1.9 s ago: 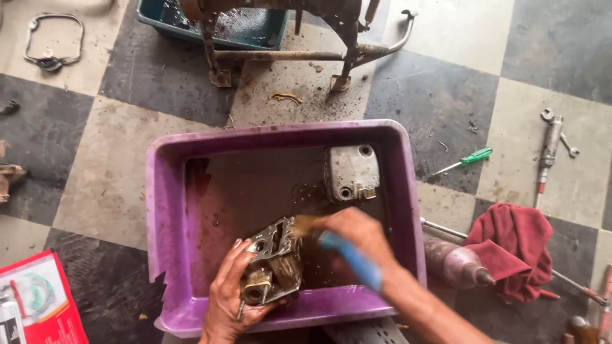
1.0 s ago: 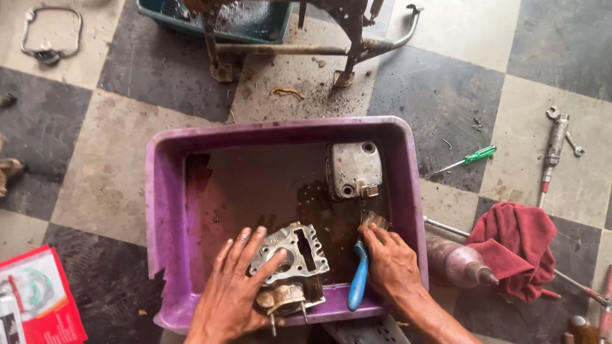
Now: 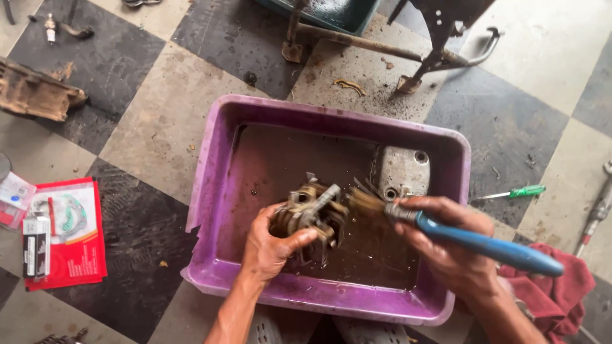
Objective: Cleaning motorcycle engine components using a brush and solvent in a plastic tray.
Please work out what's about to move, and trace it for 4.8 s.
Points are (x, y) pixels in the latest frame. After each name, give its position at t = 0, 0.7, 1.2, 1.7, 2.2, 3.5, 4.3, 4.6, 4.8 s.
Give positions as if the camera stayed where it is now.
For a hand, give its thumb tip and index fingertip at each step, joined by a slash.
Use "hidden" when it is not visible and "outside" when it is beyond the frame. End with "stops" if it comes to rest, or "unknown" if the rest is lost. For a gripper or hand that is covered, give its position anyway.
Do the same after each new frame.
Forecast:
metal engine cylinder head: (312, 222) (314, 238) (307, 237) (308, 231) (314, 233) (305, 236) stops
blue-handled paintbrush: (445, 232) (387, 233) (426, 222) (447, 250) (416, 264) (436, 272) (398, 287) (399, 255) (370, 305)
left hand: (315, 234)/(298, 209) (323, 233)/(311, 222) (301, 216)/(296, 224) (275, 199)/(292, 207) (281, 197)/(296, 208) (275, 206)/(293, 211) (279, 219)/(299, 227) (294, 226)/(290, 232) (296, 225)/(310, 228)
right hand: (405, 228)/(405, 205) (361, 232)/(354, 217) (395, 223)/(394, 208) (385, 242)/(389, 219) (361, 246)/(362, 231) (416, 272)/(396, 246) (397, 279)/(386, 250) (390, 261)/(383, 247) (338, 280)/(334, 271)

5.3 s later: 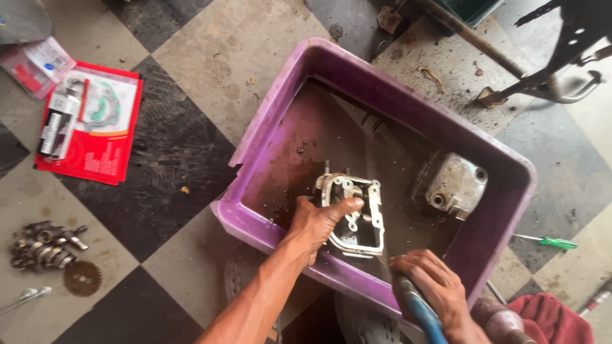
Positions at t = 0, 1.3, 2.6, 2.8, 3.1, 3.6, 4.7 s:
metal engine cylinder head: (352, 215) (368, 222) (365, 222) (364, 225) (371, 237) (370, 233) (366, 231)
blue-handled paintbrush: (414, 302) (474, 285) (438, 219) (441, 245) (417, 187) (408, 191) (444, 242)
left hand: (359, 208)/(305, 204) (364, 249)/(349, 173) (378, 265)/(359, 163) (357, 250)/(354, 180) (365, 256)/(360, 174) (361, 250)/(366, 180) (362, 246)/(373, 185)
right hand: (390, 287)/(388, 260) (415, 258)/(428, 248) (382, 218)/(389, 204) (387, 233)/(394, 222) (378, 200)/(382, 193) (381, 205)/(388, 199) (389, 230)/(395, 225)

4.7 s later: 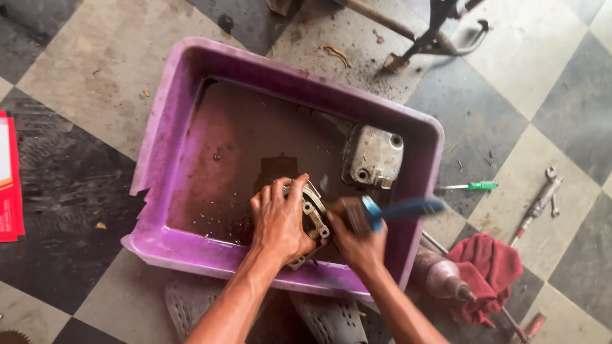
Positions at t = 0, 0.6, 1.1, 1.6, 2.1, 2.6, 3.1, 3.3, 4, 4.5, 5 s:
metal engine cylinder head: (305, 222) (292, 202) (291, 201) (289, 198) (290, 199) (290, 202) (290, 204) (293, 204) (282, 195) (276, 193) (274, 188)
blue-handled paintbrush: (381, 212) (416, 189) (380, 203) (395, 198) (401, 202) (405, 239) (383, 227) (391, 240) (345, 255) (344, 194) (339, 191)
left hand: (305, 236)/(301, 174) (308, 212)/(272, 167) (309, 207)/(266, 170) (308, 208)/(265, 171) (308, 207)/(261, 172) (309, 203)/(258, 172) (308, 251)/(280, 156) (300, 250)/(295, 166) (297, 234)/(259, 164) (291, 232)/(257, 167) (286, 224)/(260, 164)
right hand: (329, 214)/(334, 207) (348, 187)/(363, 172) (330, 198)/(336, 196) (336, 195)/(345, 189) (332, 202)/(338, 201) (366, 222)/(379, 209) (365, 218)/(377, 199) (364, 227)/(375, 206) (359, 243)/(354, 220) (319, 185)/(318, 166) (313, 195)/(311, 175)

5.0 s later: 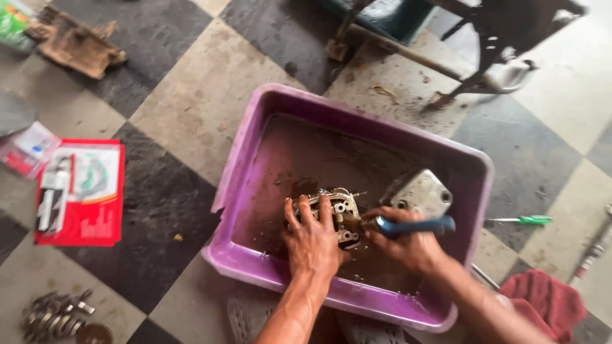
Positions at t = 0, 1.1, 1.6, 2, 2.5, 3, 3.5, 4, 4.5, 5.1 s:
metal engine cylinder head: (330, 220) (333, 224) (339, 224) (341, 225) (344, 222) (342, 220) (341, 226) (330, 222) (339, 228) (334, 225)
blue-handled paintbrush: (394, 226) (432, 283) (449, 274) (424, 298) (406, 254) (441, 243) (462, 303) (454, 301) (449, 300) (455, 296)
left hand: (339, 255)/(319, 197) (355, 262)/(331, 195) (355, 266)/(333, 198) (347, 270)/(307, 190) (341, 261)/(319, 194) (348, 265)/(316, 195) (322, 256)/(311, 247) (358, 290)/(329, 243) (349, 254)/(338, 227) (339, 254)/(332, 253)
right hand: (368, 229)/(366, 210) (402, 277)/(396, 259) (411, 269)/(413, 246) (402, 293)/(404, 274) (380, 248)/(378, 220) (414, 252)/(410, 224) (439, 301)/(444, 277) (428, 297)/(434, 275) (426, 295)/(432, 273) (433, 289)/(441, 269)

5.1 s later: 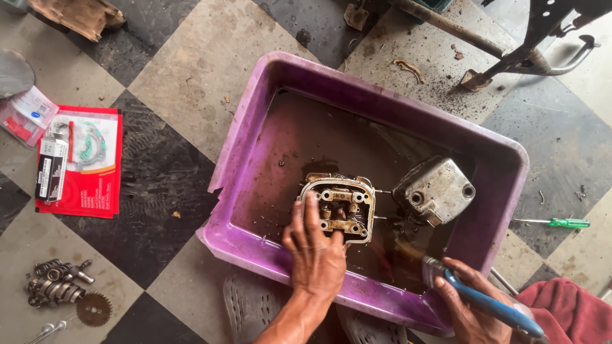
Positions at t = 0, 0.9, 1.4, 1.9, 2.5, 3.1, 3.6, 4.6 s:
metal engine cylinder head: (338, 210) (351, 206) (367, 213) (376, 219) (371, 211) (361, 204) stops
blue-handled paintbrush: (462, 290) (524, 267) (450, 241) (475, 219) (450, 238) (385, 227) (375, 217) (387, 205)
left hand: (342, 240)/(335, 238) (381, 221)/(319, 173) (354, 245)/(344, 172) (368, 258)/(354, 174) (358, 242)/(353, 176) (366, 230)/(357, 168) (370, 230)/(351, 170) (363, 228)/(350, 165)
right hand: (438, 281)/(449, 261) (465, 258)/(480, 240) (389, 237)/(388, 213) (399, 223)/(399, 205) (387, 235)/(389, 214) (386, 221)/(389, 201) (389, 216)/(392, 203) (389, 202)/(395, 188)

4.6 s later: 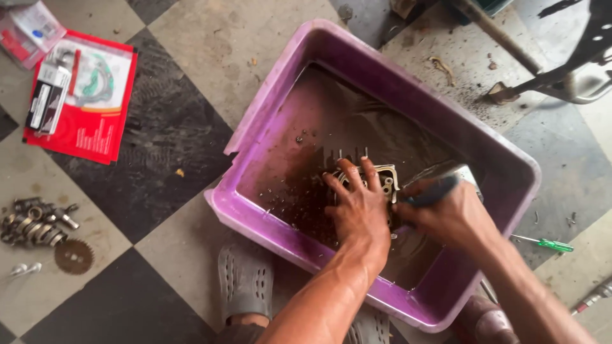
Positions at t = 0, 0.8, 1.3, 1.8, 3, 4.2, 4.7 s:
metal engine cylinder head: (368, 194) (373, 212) (365, 240) (352, 216) (377, 245) (404, 239) (402, 245)
blue-handled paintbrush: (424, 196) (433, 303) (425, 298) stops
pinkish plastic squeeze bottle: (490, 323) (490, 323) (469, 320) hidden outside (596, 242) outside
left hand: (364, 223)/(362, 158) (381, 243)/(374, 158) (333, 206)/(360, 209) (308, 171)/(337, 176) (363, 184)/(429, 199) (356, 188)/(407, 191) (378, 218)/(368, 167)
right hand: (397, 201)/(402, 188) outside/(443, 322) (477, 322)/(457, 315) unknown

